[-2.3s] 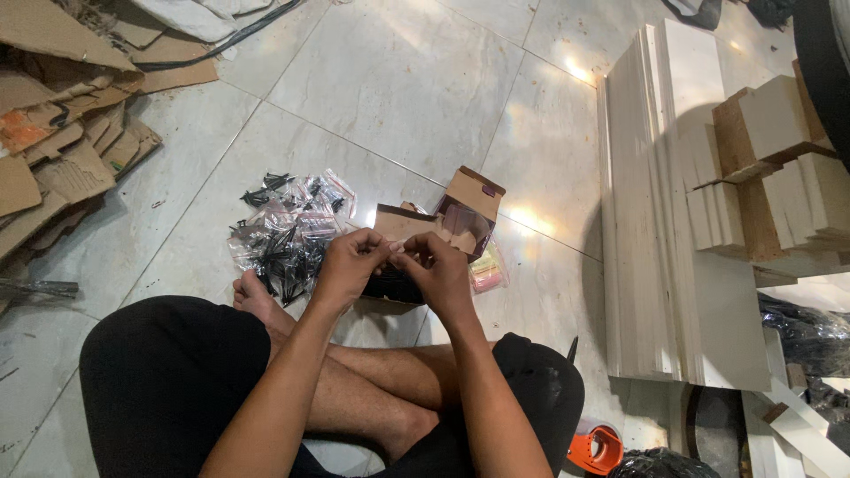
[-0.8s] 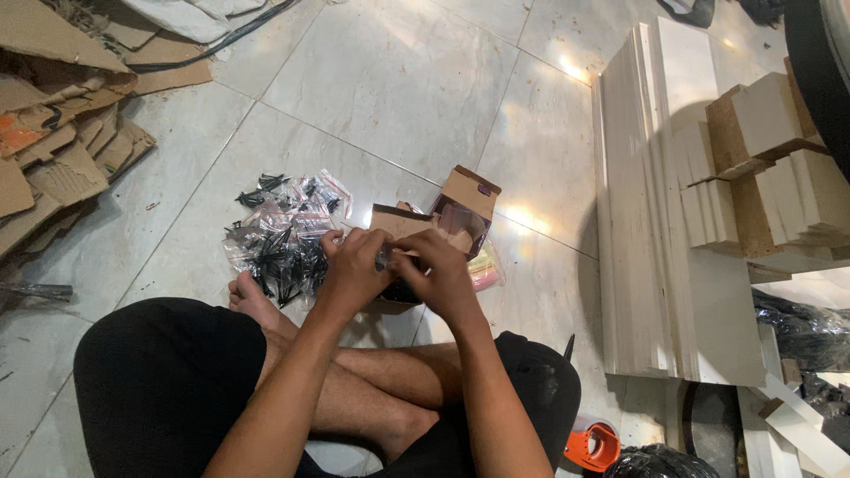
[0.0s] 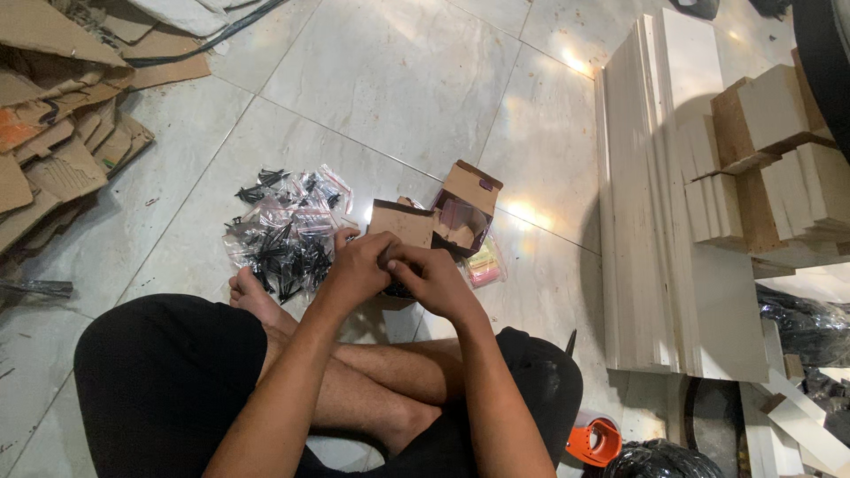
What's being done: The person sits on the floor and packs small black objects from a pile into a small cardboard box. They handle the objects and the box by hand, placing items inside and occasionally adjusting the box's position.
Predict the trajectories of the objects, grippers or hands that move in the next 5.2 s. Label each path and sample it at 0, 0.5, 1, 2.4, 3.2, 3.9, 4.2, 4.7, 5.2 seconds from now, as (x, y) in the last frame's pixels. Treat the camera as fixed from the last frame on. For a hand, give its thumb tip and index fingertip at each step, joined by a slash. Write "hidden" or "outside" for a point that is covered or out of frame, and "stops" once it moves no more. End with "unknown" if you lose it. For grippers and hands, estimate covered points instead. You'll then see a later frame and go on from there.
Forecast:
small clear zip bag: (388, 258) (369, 245) (369, 242) (390, 255) (390, 254) (390, 253) (385, 252) (370, 244) (383, 247)
left hand: (392, 266)/(394, 254) (382, 249)/(374, 240) (381, 248)/(370, 232) (407, 268)/(406, 248) (410, 269)/(409, 249) (410, 267)/(409, 247) (408, 263)/(403, 243) (387, 244)/(380, 232) (406, 258)/(396, 242)
right hand: (394, 261)/(384, 261) (399, 274)/(396, 262) (396, 271)/(402, 265) (412, 240)/(419, 230) (420, 236)/(427, 228) (418, 235)/(424, 230) (392, 243)/(394, 236) (407, 272)/(401, 268) (404, 233)/(409, 221)

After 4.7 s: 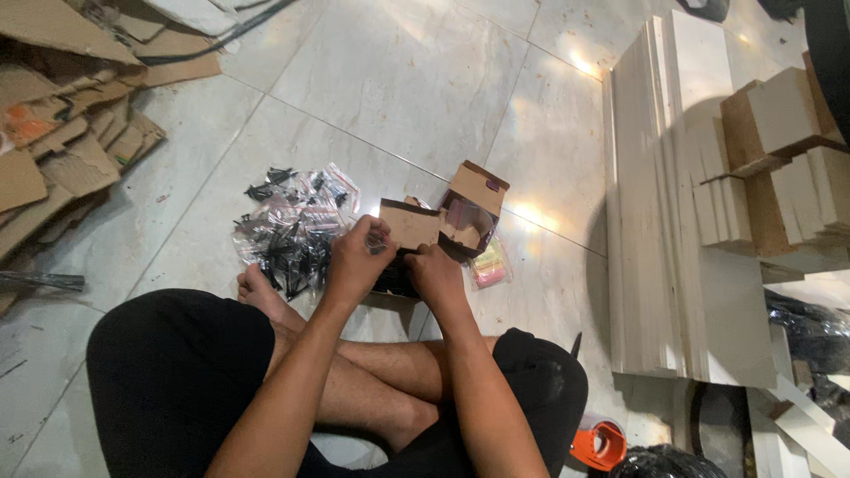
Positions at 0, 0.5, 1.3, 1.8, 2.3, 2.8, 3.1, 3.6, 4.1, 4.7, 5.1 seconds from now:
left hand: (394, 242)/(387, 231) (413, 257)/(403, 240) (396, 244)/(386, 231) (409, 250)/(403, 238) (399, 247)/(390, 233) (403, 250)/(393, 235) (404, 250)/(396, 237) (399, 248)/(389, 234) (404, 251)/(396, 239) (400, 247)/(390, 232) (398, 246)/(389, 232)
right hand: (413, 271)/(407, 267) (411, 231)/(416, 219) (397, 265)/(402, 263) (400, 238)/(405, 224) (398, 281)/(394, 269) (428, 233)/(430, 227) (410, 241)/(411, 225) (403, 281)/(400, 268) (426, 231)/(424, 222) (405, 272)/(409, 264) (398, 274)/(402, 267)

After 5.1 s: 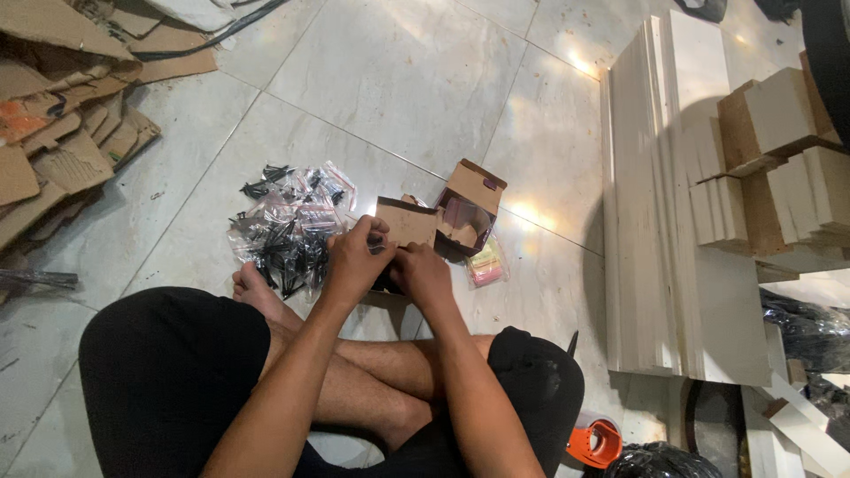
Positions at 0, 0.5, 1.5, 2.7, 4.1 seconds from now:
small clear zip bag: (376, 240) (386, 245) (393, 248) (399, 247) (399, 244)
left hand: (395, 245)/(385, 231) (401, 252)/(392, 236) (405, 263)/(398, 227) (396, 227)/(399, 223) (394, 224)/(397, 219)
right hand: (394, 273)/(398, 266) (418, 255)/(423, 249) (404, 256)/(410, 253) (419, 228)/(417, 225) (411, 223)/(412, 219)

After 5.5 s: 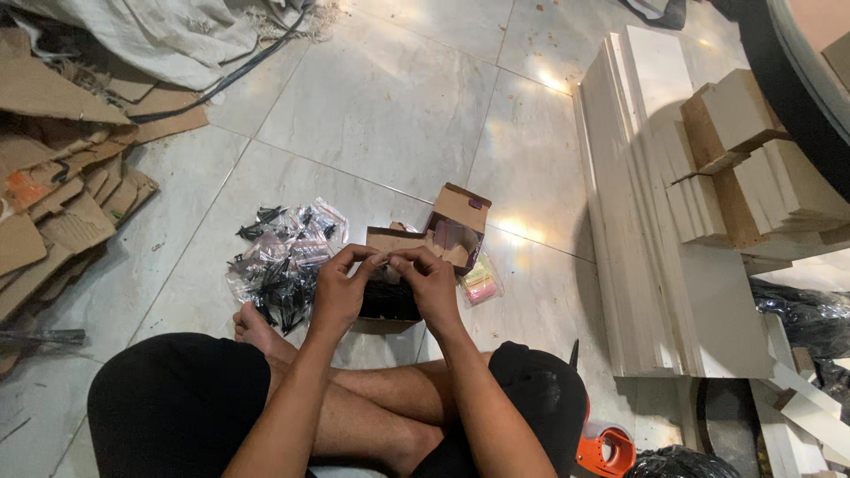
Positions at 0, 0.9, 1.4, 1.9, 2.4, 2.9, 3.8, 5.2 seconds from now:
small clear zip bag: hidden hidden hidden hidden (437, 263) (413, 272) (389, 283) (386, 288)
left hand: (379, 254)/(381, 254) (377, 255)/(378, 256) (310, 248)/(282, 235) (357, 256)/(348, 238) (410, 278)/(406, 250) (395, 265)/(403, 266) (388, 268)/(379, 281) (392, 291)/(389, 275)
right hand: (391, 254)/(390, 251) (404, 252)/(398, 254) (443, 245)/(453, 237) (481, 240)/(483, 241) (445, 260)/(446, 262) (422, 260)/(430, 277) (384, 283)/(390, 275) (391, 283)/(388, 280)

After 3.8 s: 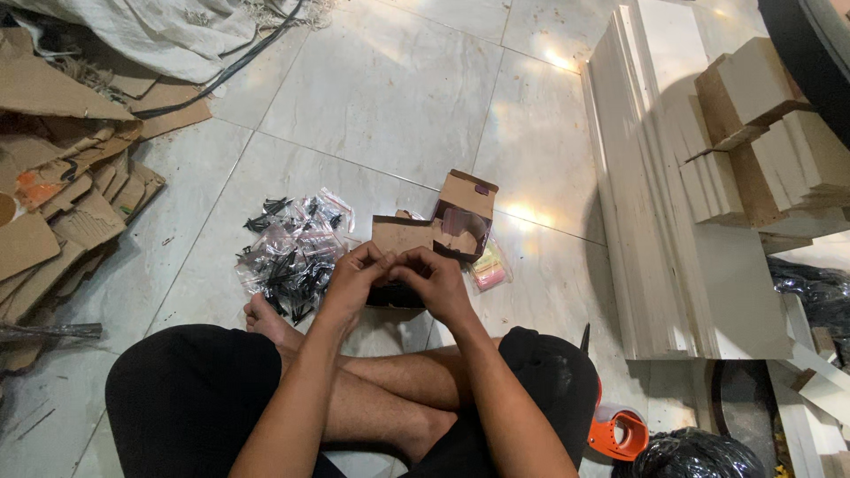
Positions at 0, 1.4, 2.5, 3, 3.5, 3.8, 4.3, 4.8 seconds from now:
small clear zip bag: (394, 270) (392, 275) (391, 278) (391, 275) (393, 277) (386, 282) (377, 255) (375, 256)
left hand: (393, 255)/(384, 268) (398, 278)/(394, 262) (391, 280)/(390, 270) (390, 282)/(387, 272) (392, 290)/(394, 274) (395, 285)/(392, 276) (387, 260)/(384, 253) (400, 264)/(383, 253)
right hand: (389, 270)/(395, 262) (396, 270)/(393, 266) (395, 270)/(395, 269) (395, 276)/(392, 271) (392, 279)/(384, 274) (385, 285)/(381, 273) (406, 287)/(403, 279) (382, 286)/(387, 273)

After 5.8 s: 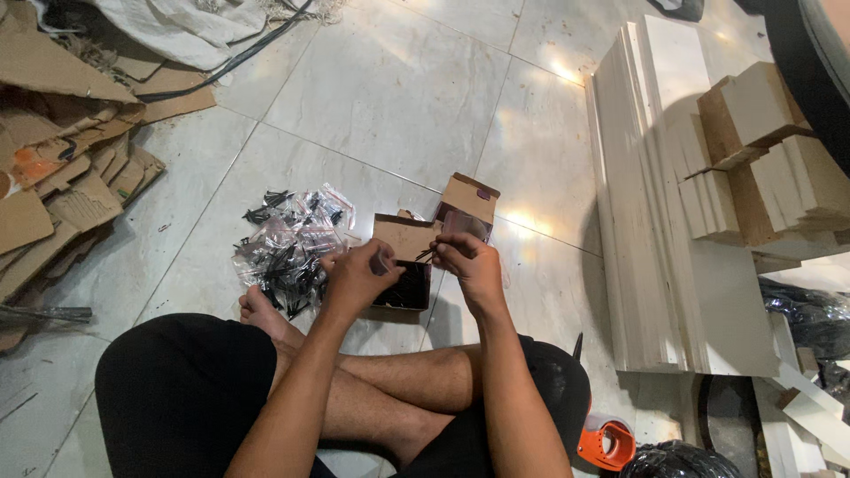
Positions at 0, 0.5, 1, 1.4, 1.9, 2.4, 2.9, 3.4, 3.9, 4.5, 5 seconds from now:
small clear zip bag: (380, 263) (395, 270) (396, 271) (396, 271) (396, 270) (396, 270) (397, 270) (396, 270) (394, 268) (393, 271) (377, 260)
bunch of black screws: (429, 251) (421, 255) (417, 256) (414, 256) (413, 259) (414, 258) (413, 256) (415, 253) hidden hidden hidden
left hand: (401, 272)/(392, 259) (416, 280)/(413, 260) (419, 280)/(411, 261) (418, 285)/(410, 260) (419, 281)/(409, 261) (420, 278)/(411, 261) (421, 277)/(412, 260) (418, 279)/(411, 263) (412, 281)/(402, 267) (407, 279)/(401, 271) (400, 260)/(389, 257)
right hand: (438, 247)/(440, 236) (431, 253)/(434, 240) (421, 258)/(424, 245) (414, 259)/(417, 246) (415, 262)/(415, 249) (420, 261)/(419, 248) (420, 259)/(417, 248) (424, 255)/(417, 242) (406, 262)/(407, 249) (403, 261)/(406, 255) (426, 267)/(429, 260)

